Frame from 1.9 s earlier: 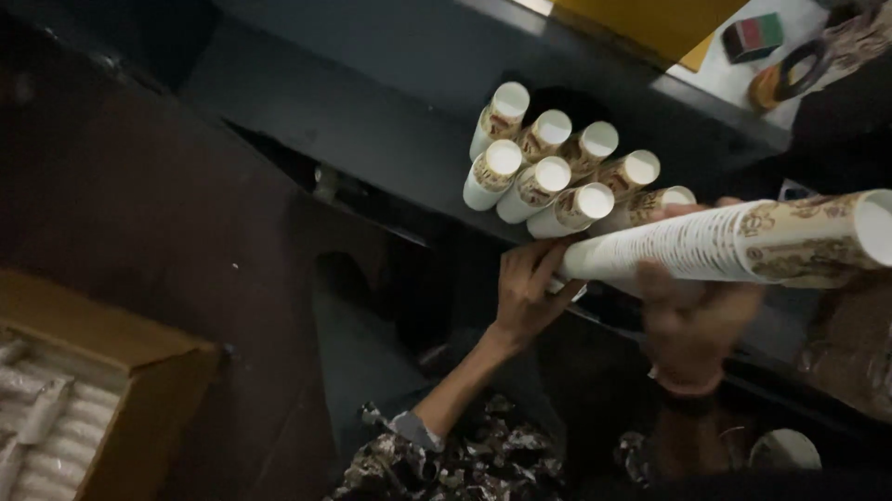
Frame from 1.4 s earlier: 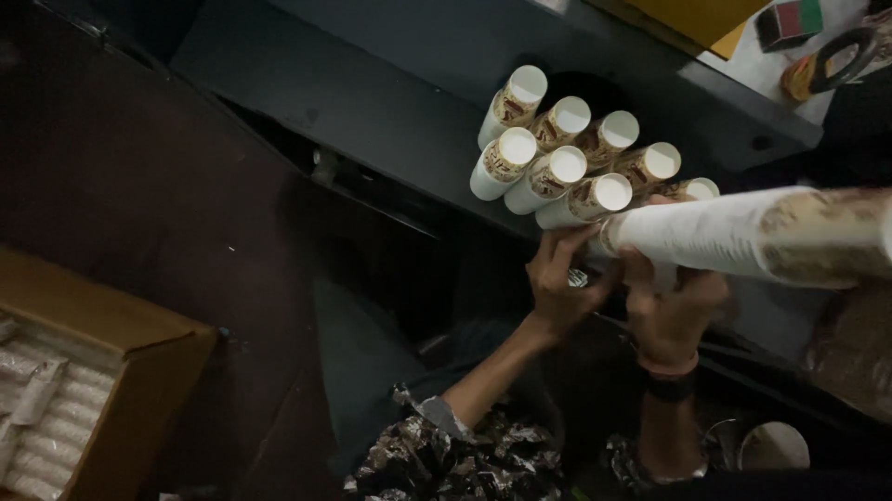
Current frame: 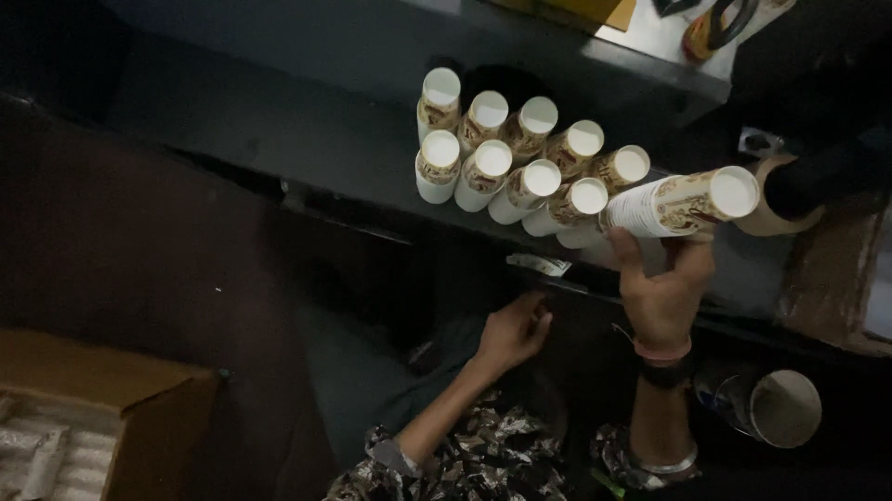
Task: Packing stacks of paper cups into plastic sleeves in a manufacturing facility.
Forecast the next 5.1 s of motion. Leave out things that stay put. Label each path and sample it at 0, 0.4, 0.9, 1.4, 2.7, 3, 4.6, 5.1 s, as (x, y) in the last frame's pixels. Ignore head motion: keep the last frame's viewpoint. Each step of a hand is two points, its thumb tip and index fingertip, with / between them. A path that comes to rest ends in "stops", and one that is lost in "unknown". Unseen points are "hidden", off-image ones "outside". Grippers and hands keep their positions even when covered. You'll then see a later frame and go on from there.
tall stack of paper cups: (683, 205) (795, 212) (687, 144) (703, 146) stops
bundle of clear plastic sleeves: hidden hidden outside outside outside outside (413, 355) (448, 308)
left hand: (549, 316)/(547, 293) (547, 315)/(546, 296) (548, 305)/(545, 286) (553, 309)/(551, 292) (554, 313)/(554, 294) (562, 324)/(561, 306) (429, 336)/(438, 323) (456, 322)/(453, 315)
right hand: (614, 230)/(649, 210) (698, 226)/(798, 192) (669, 181)/(716, 154) (874, 274)/outside outside outside unknown

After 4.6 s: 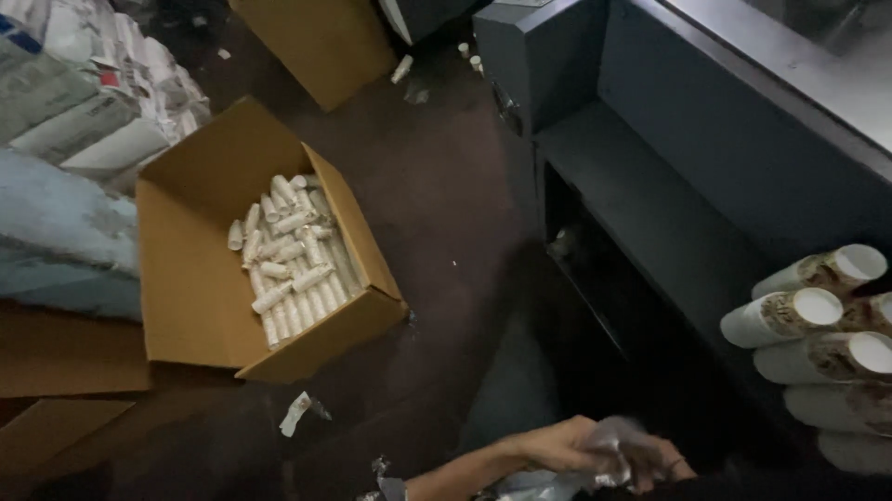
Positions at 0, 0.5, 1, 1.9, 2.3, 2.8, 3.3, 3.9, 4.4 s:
bundle of clear plastic sleeves: (585, 466) (638, 463) (627, 423) (622, 423) (632, 425) (615, 414) (608, 424) (615, 428) outside
clear plastic sleeve: hidden hidden hidden (560, 422) (575, 428) (604, 464) (575, 439) (636, 491) hidden
left hand: (610, 467)/(620, 465) (634, 482)/(626, 472) (644, 432)/(641, 433) (644, 449)/(649, 444) (661, 444)/(674, 432) (635, 442)/(650, 435) (639, 443)/(637, 434) (635, 457)/(637, 455) outside

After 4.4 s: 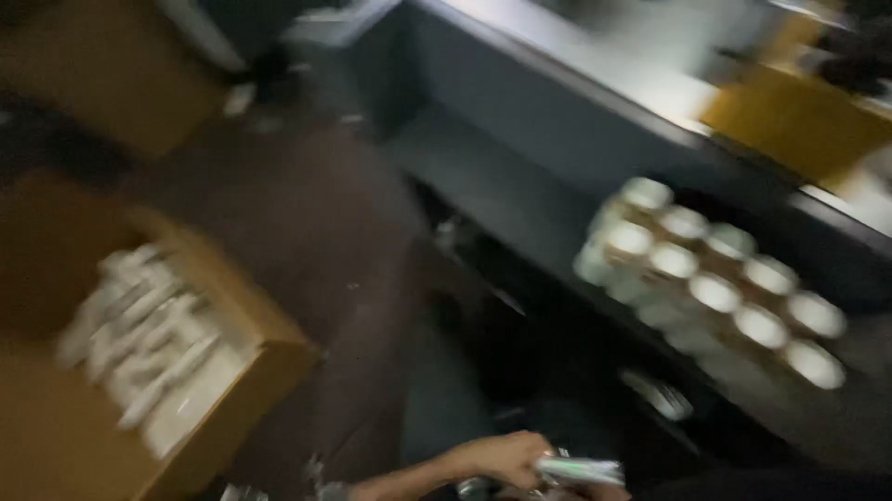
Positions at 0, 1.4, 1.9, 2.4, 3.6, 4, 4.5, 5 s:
short stack of paper cups: (780, 366) (509, 464) (377, 398) hidden hidden hidden hidden hidden
short stack of paper cups: (732, 331) (732, 331) (732, 331) (732, 331) (732, 331) (732, 331) (732, 331) (724, 389)
bundle of clear plastic sleeves: (564, 470) (499, 413) (343, 431) (490, 411) (499, 396) (496, 398) (552, 452) (610, 386)
clear plastic sleeve: hidden (509, 455) (379, 399) hidden hidden hidden hidden hidden
clear plastic sleeve: hidden hidden hidden hidden (522, 423) (532, 440) outside (688, 392)
left hand: (539, 486)/(546, 481) (518, 435)/(527, 442) (358, 391)/(376, 384) (488, 417)/(492, 369) (532, 413)/(535, 412) (531, 420)/(531, 427) (566, 486)/(565, 490) (662, 370)/(658, 372)
right hand: outside/(559, 489) (564, 420)/(538, 432) (556, 397)/(548, 390) (506, 409)/(513, 395) (546, 405)/(534, 386) (582, 422)/(569, 445) outside (731, 380)/(736, 384)

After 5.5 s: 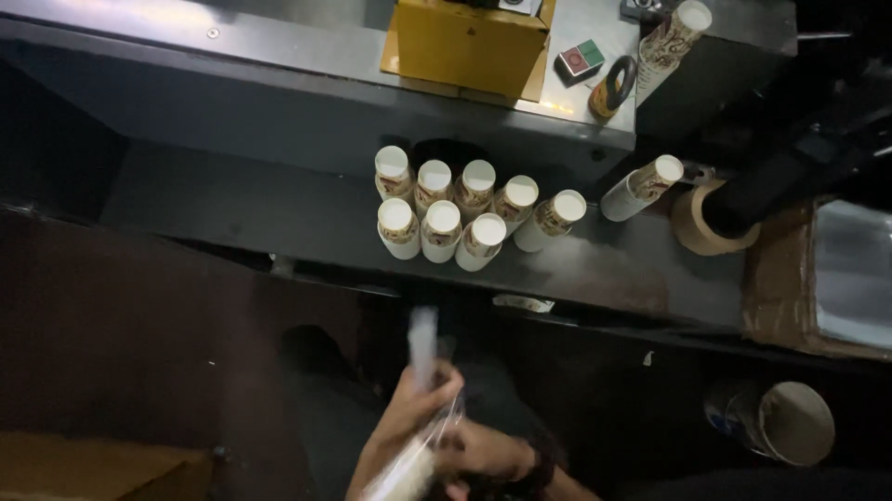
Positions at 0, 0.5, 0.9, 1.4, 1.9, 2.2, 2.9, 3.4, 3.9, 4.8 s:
short stack of paper cups: (407, 470) (429, 444) outside hidden hidden hidden hidden hidden hidden hidden
short stack of paper cups: (479, 242) (479, 242) (479, 242) (479, 242) (479, 242) (479, 242) (479, 242) (479, 242) (479, 242) (417, 472)
bundle of clear plastic sleeves: (422, 362) (384, 381) outside (399, 370) (371, 382) (395, 392) (378, 398) (454, 443) (409, 293) (379, 416)
clear plastic sleeve: (415, 459) (426, 438) outside hidden hidden hidden hidden hidden hidden hidden
clear plastic sleeve: hidden hidden hidden hidden (413, 373) (428, 371) (406, 384) (457, 474) (481, 284) (417, 460)
left hand: (448, 382)/(451, 380) (409, 399)/(418, 381) outside (405, 404)/(371, 348) (402, 379)/(408, 382) (407, 388)/(417, 384) (404, 393)/(414, 387) (461, 457)/(465, 446) (459, 286)/(468, 278) (403, 425)/(412, 420)
right hand: (440, 439)/(433, 456) (415, 365)/(409, 357) (435, 336)/(429, 337) (398, 394)/(399, 387) (427, 368)/(424, 370) (450, 344)/(446, 341) (431, 363)/(425, 370) (458, 456)/(453, 450) (510, 246)/(512, 242) (421, 403)/(417, 427)

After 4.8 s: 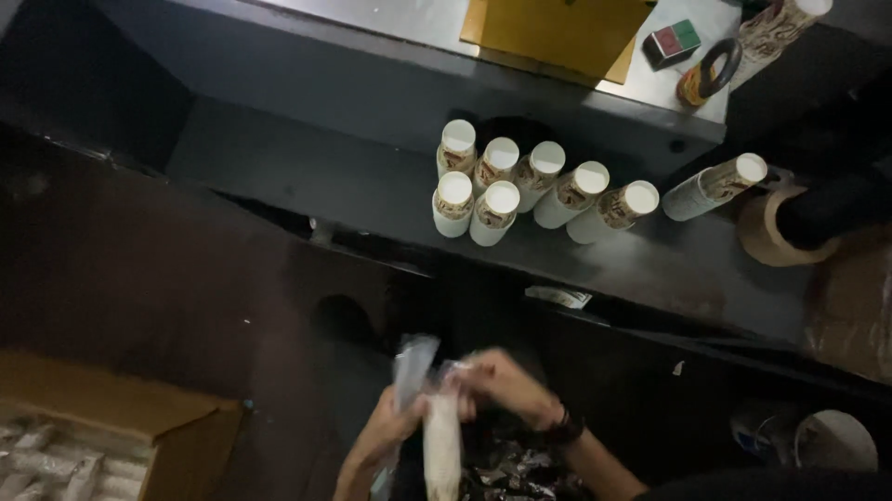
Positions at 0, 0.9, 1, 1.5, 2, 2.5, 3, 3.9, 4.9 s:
short stack of paper cups: (442, 445) (428, 458) (416, 459) hidden hidden hidden hidden hidden hidden
short stack of paper cups: (493, 213) (493, 213) (493, 213) (493, 213) (493, 213) (493, 213) (493, 213) (493, 213) (498, 275)
bundle of clear plastic sleeves: (407, 387) (383, 401) (370, 406) (262, 445) (409, 364) (407, 372) (412, 374) (434, 269) (462, 322)
clear plastic sleeve: (442, 434) (428, 452) (415, 453) hidden hidden hidden hidden hidden hidden
clear plastic sleeve: hidden hidden hidden hidden (445, 369) (460, 395) (386, 406) (449, 292) (498, 275)
left hand: (430, 399)/(437, 396) (406, 414)/(407, 409) (395, 415)/(399, 409) (266, 430)/(287, 409) (437, 363)/(440, 361) (430, 363)/(442, 368) (437, 375)/(438, 376) (487, 251)/(491, 252) (468, 280)/(469, 283)
right hand: (455, 380)/(447, 403) (402, 427)/(413, 415) (399, 442)/(402, 422) (423, 359)/(413, 349) (456, 362)/(455, 362) (471, 353)/(461, 358) (472, 344)/(468, 370) (533, 220)/(533, 213) (510, 268)/(515, 250)

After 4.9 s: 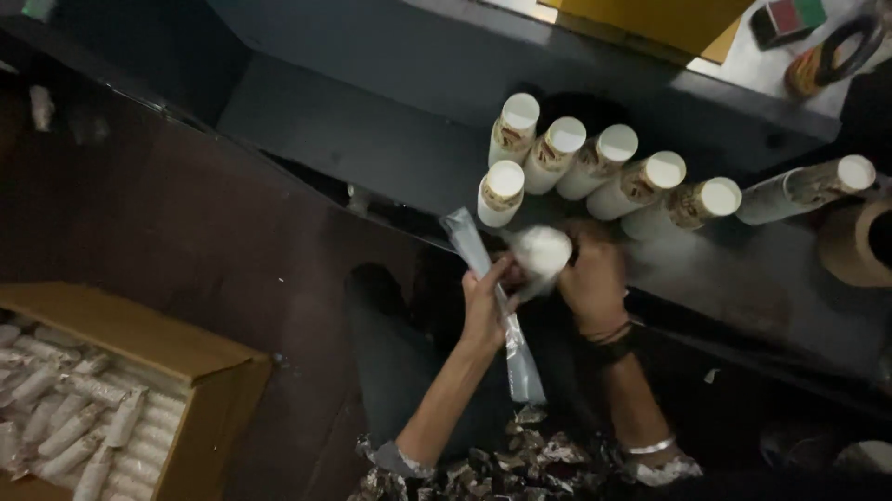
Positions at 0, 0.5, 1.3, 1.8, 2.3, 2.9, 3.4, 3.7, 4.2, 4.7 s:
short stack of paper cups: (538, 256) (450, 445) hidden hidden hidden hidden hidden hidden hidden hidden
short stack of paper cups: (500, 193) (500, 193) (500, 193) (500, 193) (500, 193) (500, 193) (500, 193) (500, 193) (508, 196) (475, 334)
bundle of clear plastic sleeves: (495, 299) (449, 344) (452, 342) (454, 341) (434, 335) (448, 307) (437, 324) (499, 378) (440, 206) (466, 286)
clear plastic sleeve: (538, 256) (453, 437) hidden hidden hidden hidden hidden hidden hidden hidden
clear plastic sleeve: hidden hidden hidden hidden (471, 351) (482, 347) (454, 369) (470, 413) (499, 222) (473, 336)
left hand: (506, 258)/(507, 261) (480, 362)/(480, 361) unknown
right hand: (551, 249)/(559, 231) (474, 394)/(464, 405) (487, 323)/(468, 325) (446, 352)/(450, 337) (488, 321)/(486, 323) (491, 309)/(483, 298) (518, 305)/(516, 324) (510, 382)/(507, 361) (546, 177)/(548, 174) (513, 279)/(507, 272)

